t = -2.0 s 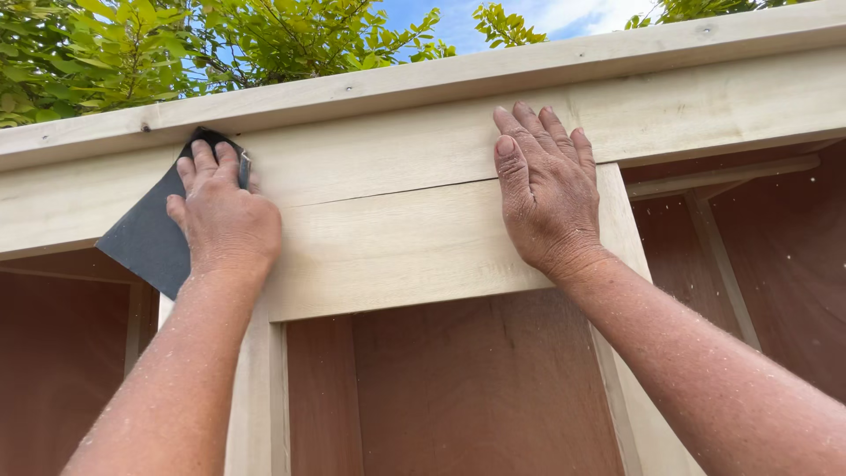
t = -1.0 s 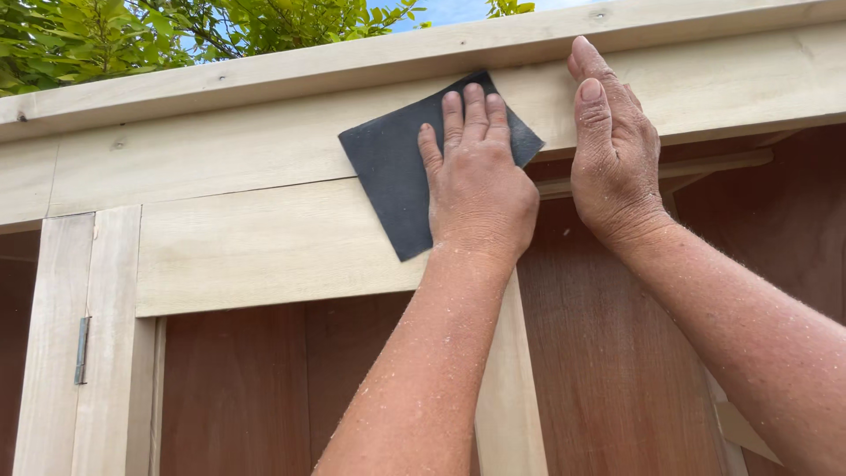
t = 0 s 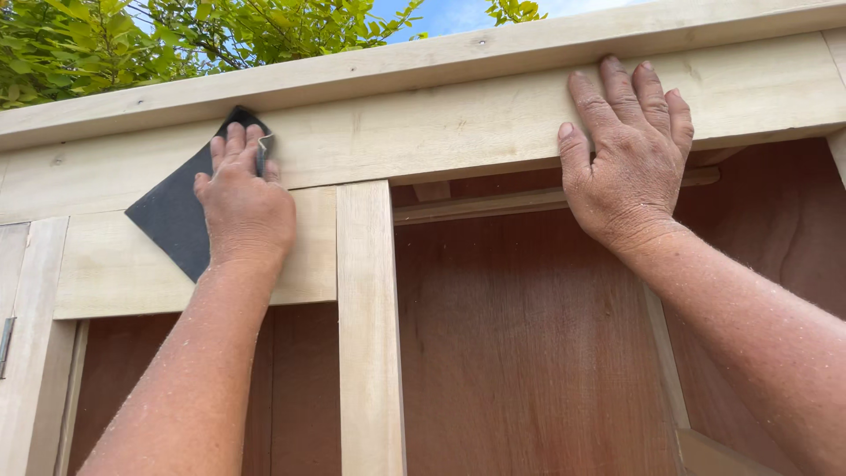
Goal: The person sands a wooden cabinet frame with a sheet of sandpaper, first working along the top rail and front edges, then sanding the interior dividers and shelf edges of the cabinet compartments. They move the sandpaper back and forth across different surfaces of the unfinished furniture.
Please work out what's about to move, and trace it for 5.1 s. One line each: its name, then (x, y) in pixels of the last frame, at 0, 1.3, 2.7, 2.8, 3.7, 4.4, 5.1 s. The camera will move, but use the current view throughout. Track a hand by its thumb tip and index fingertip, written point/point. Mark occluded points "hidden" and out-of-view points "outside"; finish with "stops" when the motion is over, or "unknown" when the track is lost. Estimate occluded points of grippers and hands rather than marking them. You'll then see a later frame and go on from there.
dark gray sandpaper sheet: (185, 206) (259, 168) (497, 148) (424, 164) (408, 190) (573, 126) (339, 186)
left hand: (279, 159)/(265, 118) (336, 167)/(344, 104) (587, 157)/(586, 87) (505, 165)/(506, 98) (499, 147)/(471, 97) (696, 106)/(690, 80) (419, 137)/(407, 107)
right hand: (566, 127)/(579, 75) (591, 126)/(596, 78) (719, 83)/(708, 87) (748, 78)/(737, 84) (820, 22)/(775, 81) outside (813, 38)/(790, 86)

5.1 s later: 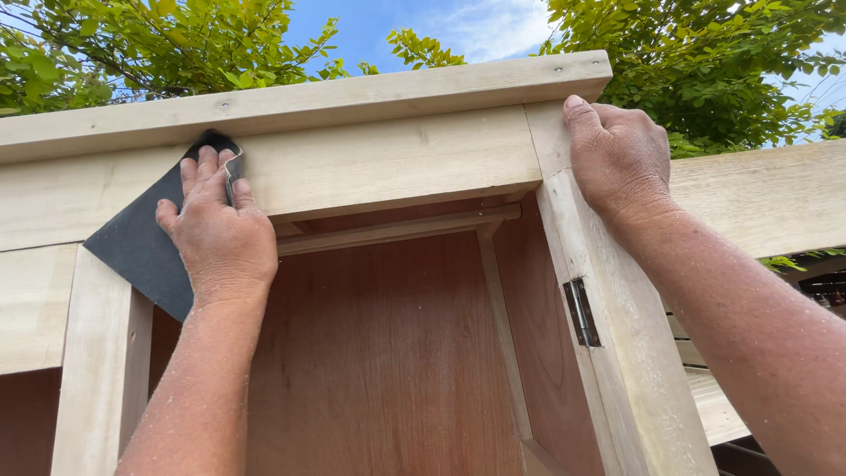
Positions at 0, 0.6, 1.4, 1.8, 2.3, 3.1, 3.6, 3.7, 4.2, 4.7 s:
dark gray sandpaper sheet: (148, 233) (405, 164) (395, 160) (136, 234) (476, 171) (427, 150) (377, 170) (420, 151) (403, 127) (110, 217)
left hand: (242, 181)/(234, 151) (504, 150)/(506, 124) (488, 148)/(495, 128) (225, 181)/(208, 148) (577, 168)/(579, 142) (529, 136)/(525, 112) (474, 152)/(471, 126) (520, 139)/(519, 117) (501, 135)/(514, 107) (209, 179)/(208, 147)
right hand: (575, 99)/(577, 137) (610, 66)/(589, 76) (618, 66)/(612, 74) (622, 67)/(608, 84) (627, 61)/(606, 87) (642, 44)/(616, 49) (624, 52)/(622, 44) (634, 54)/(631, 41) (614, 62)/(636, 51) (584, 85)/(593, 122)

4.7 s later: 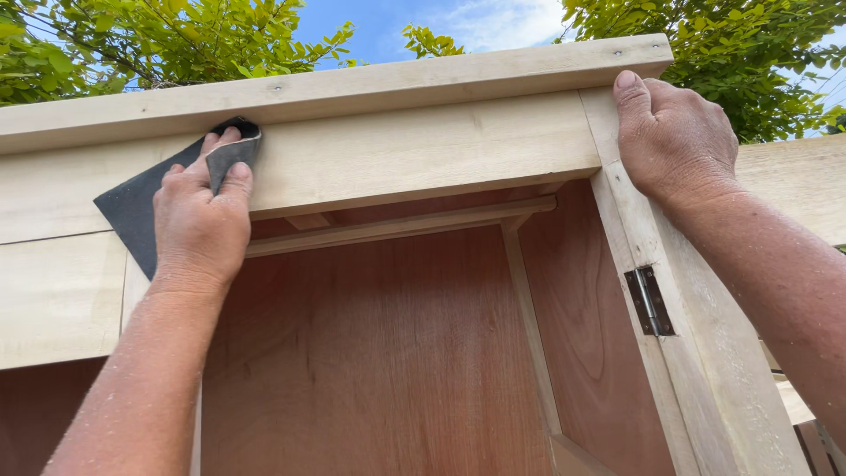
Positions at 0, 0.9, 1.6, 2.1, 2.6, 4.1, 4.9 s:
dark gray sandpaper sheet: (145, 205) (228, 143) (219, 187) outside (188, 205) (44, 189) outside
left hand: (244, 168)/(241, 135) (323, 160)/(339, 129) (319, 177)/(325, 148) (75, 195)/(72, 153) (280, 193)/(285, 159) (145, 192)/(154, 151) outside/(7, 168)
right hand: (626, 76)/(629, 114) (540, 111)/(576, 73) (381, 126)/(408, 96) (373, 172)/(399, 117) (361, 171)/(386, 114) (234, 175)/(289, 138) (235, 174)/(287, 120)

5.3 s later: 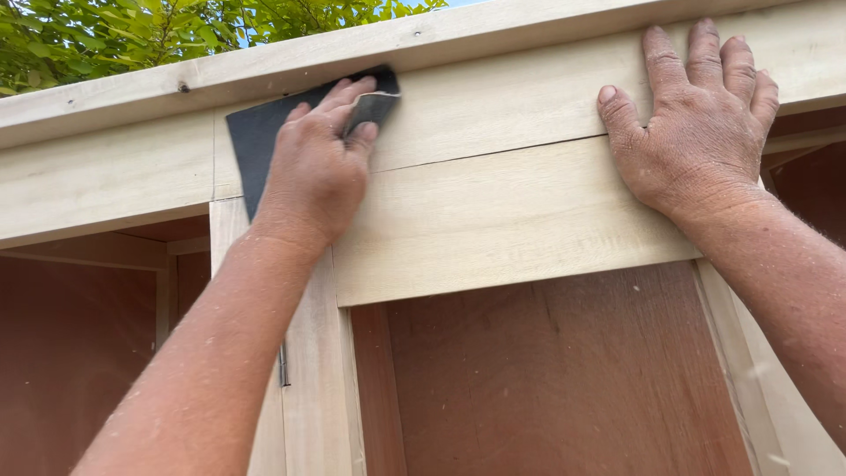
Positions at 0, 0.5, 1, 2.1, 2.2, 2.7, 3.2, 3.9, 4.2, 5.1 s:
dark gray sandpaper sheet: (267, 140) (291, 161) (274, 141) (176, 179) (49, 206) (70, 229) (83, 247) (241, 181) (167, 182) (82, 179)
left hand: (362, 123)/(371, 95) (394, 131)/(390, 97) (377, 125)/(387, 91) (261, 176)/(271, 120) (147, 171)/(155, 133) (166, 196)/(144, 148) (172, 203)/(121, 156) (328, 177)/(310, 104) (254, 177)/(261, 122) (182, 168)/(209, 143)
right hand: (611, 95)/(662, 30) (599, 95)/(649, 25) (599, 93)/(657, 23) (348, 115)/(397, 73) (354, 122)/(402, 75) (349, 137)/(395, 71) (348, 142)/(397, 75) (354, 109)/(383, 72) (365, 118)/(377, 98) (354, 120)/(363, 114)

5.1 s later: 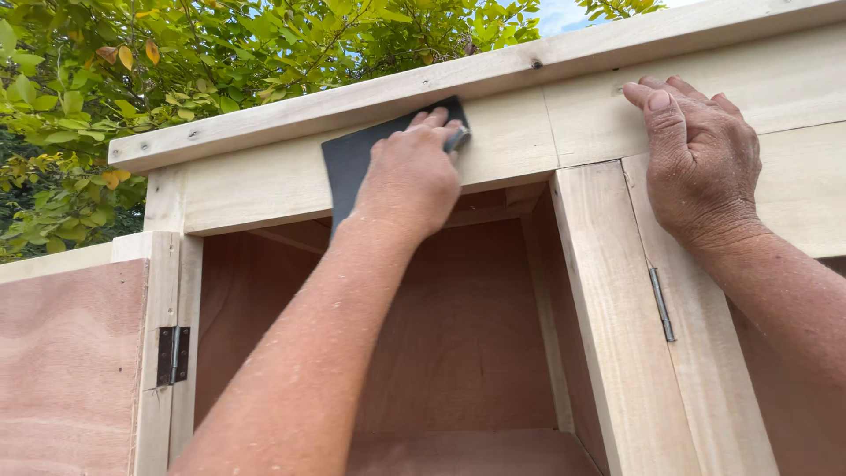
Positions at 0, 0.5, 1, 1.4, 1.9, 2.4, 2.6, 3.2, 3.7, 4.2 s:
dark gray sandpaper sheet: (360, 159) (337, 142) (236, 167) (189, 190) (84, 245) (91, 241) (82, 249) (69, 244) (66, 240) (142, 182)
left hand: (448, 147)/(458, 126) (410, 168)/(440, 149) (292, 189)/(333, 161) (185, 216)/(199, 184) (197, 193)/(200, 188) (185, 187)/(186, 179) (191, 198)/(193, 188) (170, 192)/(176, 194) (160, 193)/(162, 192) (231, 195)/(250, 174)
right hand: (659, 92)/(628, 91) (502, 136)/(526, 101) (514, 149)/(552, 90) (520, 150)/(555, 90) (519, 157)/(555, 99) (503, 160)/(537, 103) (489, 163)/(521, 105) (482, 166)/(509, 117) (454, 168)/(485, 118) (458, 171)/(488, 113)

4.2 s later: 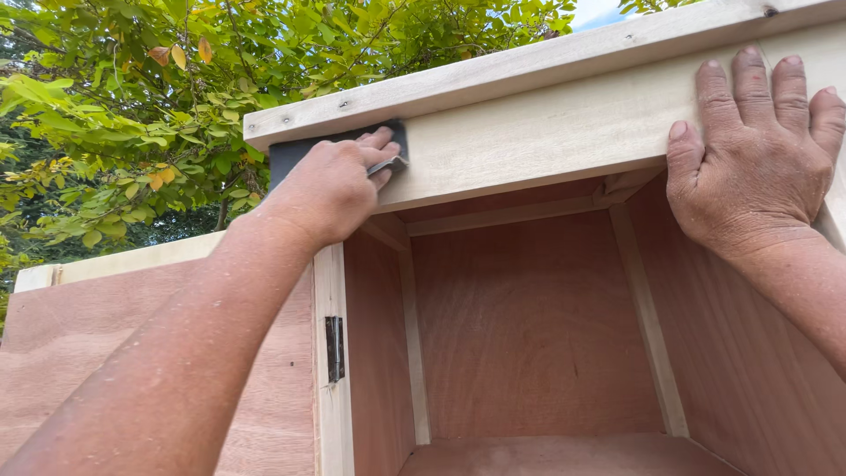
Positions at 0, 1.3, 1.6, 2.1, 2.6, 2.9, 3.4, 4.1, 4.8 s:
dark gray sandpaper sheet: (299, 156) (305, 158) (326, 183) (545, 138) (792, 110) (711, 124) (845, 115) (826, 118) outside
left hand: (391, 170)/(402, 149) (310, 175)/(303, 150) (427, 164)/(415, 139) (651, 147)/(657, 75) outside (836, 131)/outside outside outside outside
right hand: (685, 132)/(717, 67) (696, 125)/(729, 59) (679, 86)/(688, 48) outside/(833, 27) outside outside outside outside outside

